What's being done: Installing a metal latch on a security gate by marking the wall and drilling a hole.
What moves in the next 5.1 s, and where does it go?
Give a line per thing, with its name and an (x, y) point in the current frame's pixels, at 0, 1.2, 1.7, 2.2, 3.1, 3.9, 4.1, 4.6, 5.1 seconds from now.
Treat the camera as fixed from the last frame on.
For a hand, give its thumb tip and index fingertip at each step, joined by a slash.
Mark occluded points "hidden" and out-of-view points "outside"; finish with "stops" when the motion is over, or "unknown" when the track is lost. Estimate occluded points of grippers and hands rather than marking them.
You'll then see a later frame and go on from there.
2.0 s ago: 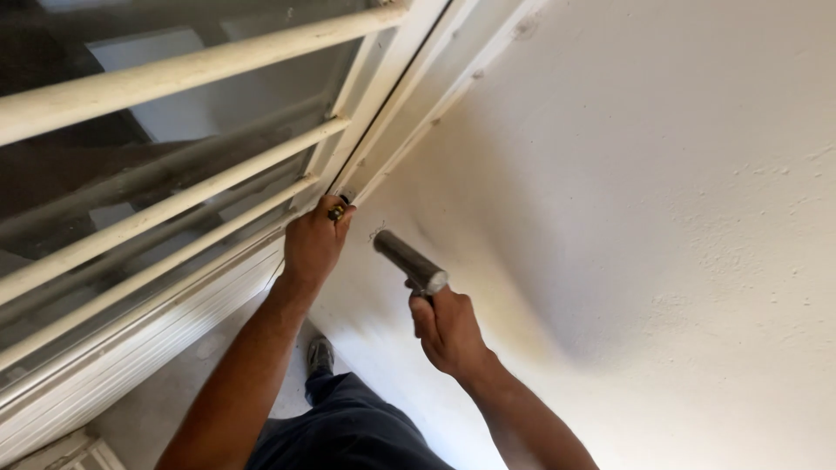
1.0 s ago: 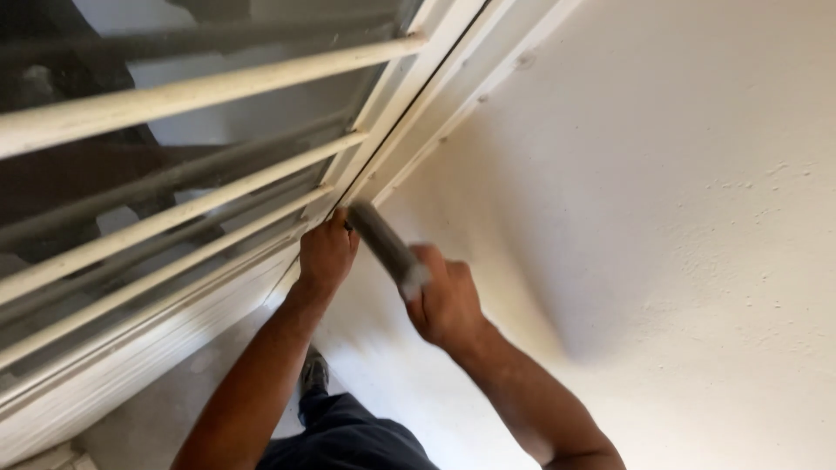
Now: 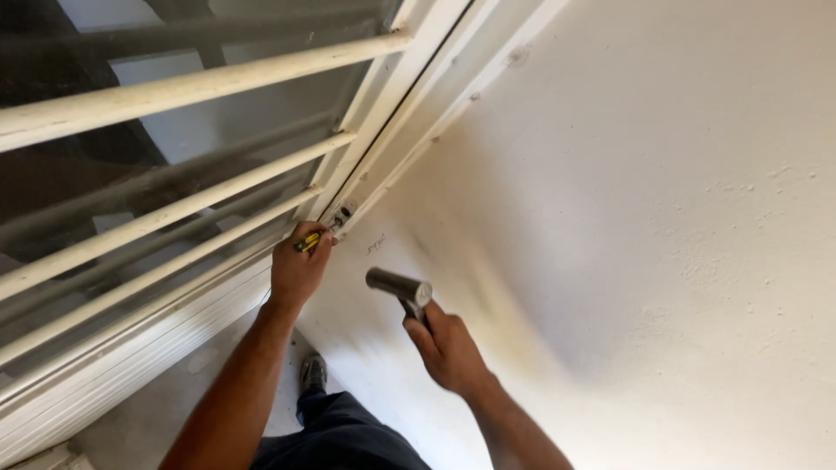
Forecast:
metal hammer: (404, 291) (382, 347) (383, 348) (379, 348) (380, 354) stops
yellow and black screwdriver: (311, 240) (296, 246) (296, 255) (295, 264) (331, 270) (289, 240) (295, 240) (297, 231) (295, 240)
left hand: (327, 236)/(328, 232) (313, 238)/(316, 238) (318, 247)/(315, 248) (316, 257)/(318, 249) (337, 261)/(338, 259) (305, 235)/(313, 234) (312, 234)/(320, 236) (313, 226)/(323, 234) (310, 234)/(318, 238)
right hand: (409, 321)/(416, 327) (391, 371)/(394, 373) (394, 373)/(396, 376) (388, 373)/(394, 377) (386, 377)/(398, 382) (388, 379)/(403, 386) stops

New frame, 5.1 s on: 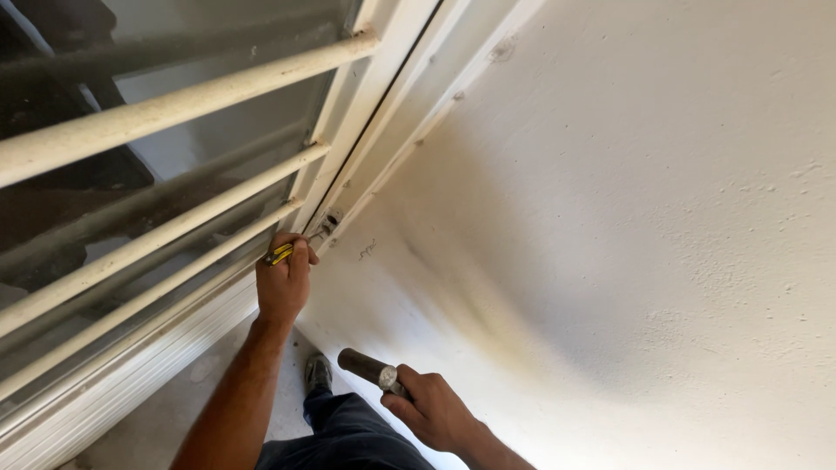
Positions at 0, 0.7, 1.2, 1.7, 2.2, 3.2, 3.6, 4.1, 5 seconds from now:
metal hammer: (374, 371) (367, 371) (354, 382) (362, 383) (366, 381) (377, 383) (370, 383) (376, 388) (409, 391)
yellow and black screwdriver: (282, 252) (283, 268) (265, 275) (265, 252) (260, 257) (266, 272) (280, 273) (266, 273) (345, 382)
left hand: (298, 244)/(306, 247) (304, 254)/(311, 246) (283, 258)/(295, 255) (279, 237)/(300, 246) (270, 242)/(287, 248) (281, 252)/(294, 258) (267, 273)/(285, 266) (283, 251)/(299, 250) (364, 387)/(363, 397)
right hand: (382, 396)/(401, 401) (375, 398)/(390, 399) (365, 410)/(383, 413) (372, 412)/(384, 413) (375, 408)/(387, 409) (386, 409)/(396, 413) (379, 410)/(394, 414) (385, 416)/(393, 413) (385, 410)/(381, 391)

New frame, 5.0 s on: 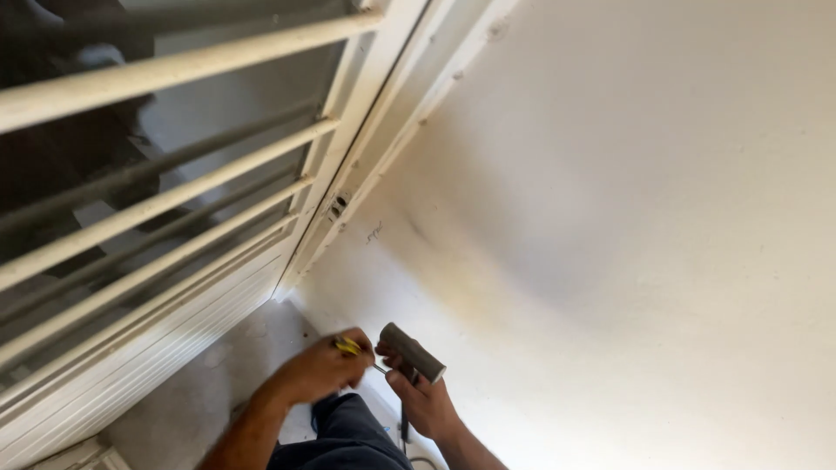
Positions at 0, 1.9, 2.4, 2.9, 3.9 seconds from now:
metal hammer: (411, 358) outside outside outside (313, 412)
yellow and black screwdriver: (351, 349) outside outside outside (329, 388)
white barred security gate: hidden outside outside (370, 451) (355, 362)
left hand: (369, 352)/(368, 363) outside outside outside/(444, 456) (329, 399)/(328, 378)
right hand: (388, 375)/(384, 357) outside outside outside/(458, 464) (429, 347)/(410, 328)

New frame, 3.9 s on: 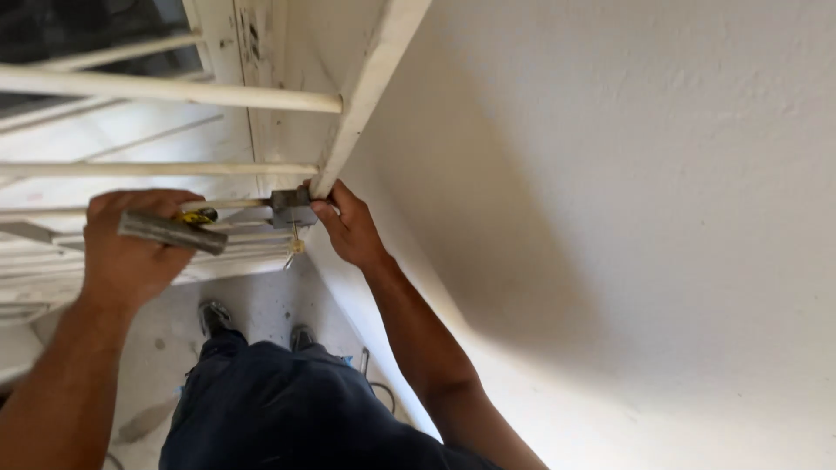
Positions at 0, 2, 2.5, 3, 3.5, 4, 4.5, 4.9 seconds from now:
metal hammer: (170, 232) (233, 438) (285, 436) (342, 434) (178, 256) (170, 137) (141, 81) (137, 84)
yellow and black screwdriver: (196, 217) (243, 410) (298, 414) (358, 419) (198, 234) (190, 124) (159, 66) (155, 70)
white barred security gate: (196, 170) hidden hidden (219, 450) (120, 171) (105, 55) outside outside
bunch of keys: (295, 247) (295, 247) (295, 247) (295, 247) (295, 247) (292, 147) (261, 91) (253, 85)
left hand: (192, 226)/(197, 207) (265, 407)/(265, 398) unknown

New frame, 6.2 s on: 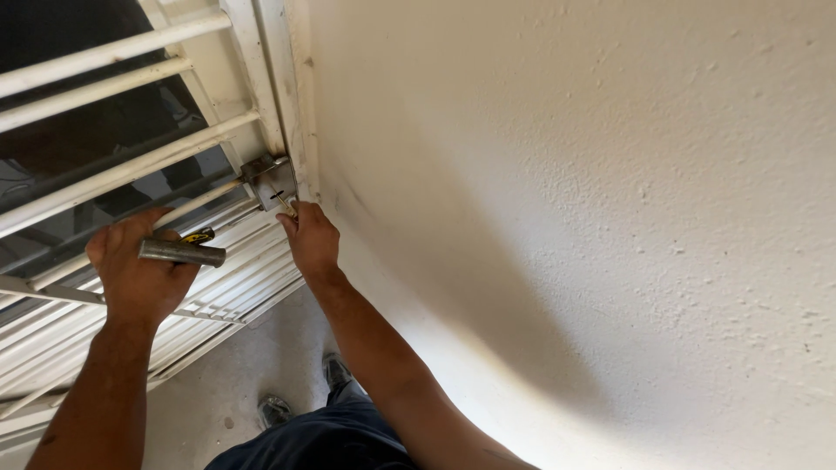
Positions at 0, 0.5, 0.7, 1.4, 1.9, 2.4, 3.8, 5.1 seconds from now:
metal hammer: (180, 253) (194, 251) (225, 231) (221, 227) (212, 218) (207, 215) (197, 224) (195, 224)
yellow and black screwdriver: (197, 238) (209, 234) (240, 217) (237, 215) (230, 205) (227, 203) (217, 213) (215, 211)
white barred security gate: (137, 176) (141, 172) (148, 175) (159, 166) (217, 252) (215, 249) (225, 236) (223, 245)
left hand: (187, 258)/(172, 253) (192, 243)/(177, 210) (229, 235)/(210, 200) (233, 239)/(211, 200) (236, 227)/(204, 193) (233, 227)/(203, 192) (219, 225)/(208, 227) (219, 218)/(203, 219)
right hand: (278, 217)/(294, 205) (283, 206)/(292, 224) (283, 206)/(291, 224) (282, 203)/(291, 221) (284, 201)/(274, 218) (281, 211)/(294, 220) (279, 213)/(285, 227) (267, 205)/(269, 230)

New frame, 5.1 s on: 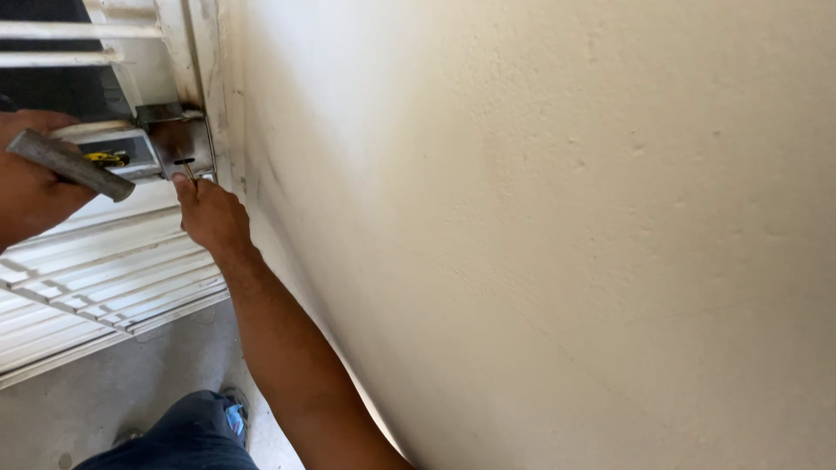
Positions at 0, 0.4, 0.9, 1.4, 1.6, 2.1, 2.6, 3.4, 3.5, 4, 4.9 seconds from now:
metal hammer: (71, 166) (72, 169) (69, 175) (72, 171) (76, 168) (86, 184) (63, 190) (84, 161) (88, 159) (90, 162) (93, 156)
yellow and black screwdriver: (107, 158) (109, 162) (106, 169) (108, 165) (111, 162) (123, 178) (202, 234) (231, 217) (233, 215) (236, 206) (239, 193)
white barred security gate: (104, 202) (103, 206) (102, 211) (101, 210) (103, 207) (100, 146) (96, 145) (99, 133) (95, 132) (93, 130) (98, 126)
bunch of keys: (191, 174) (192, 177) (191, 182) (196, 188) (204, 190) stops
left hand: (109, 168)/(87, 164) (114, 174)/(90, 171) (113, 180)/(87, 183) (102, 177)/(78, 184) (101, 178)/(95, 160) (107, 197)/(104, 134) (92, 203)/(110, 194) (101, 166)/(108, 148) (102, 166)/(110, 145) (107, 166)/(112, 150) (110, 164)/(112, 141)
right hand: (180, 170)/(178, 205) (192, 177)/(188, 199) (178, 182)/(194, 208) (177, 186)/(200, 188) (180, 195)/(213, 182) (133, 180)/(126, 169) (225, 240)/(230, 238) (228, 195)/(229, 169) (231, 194)/(229, 167) (229, 180)/(228, 159) (232, 170)/(225, 150)

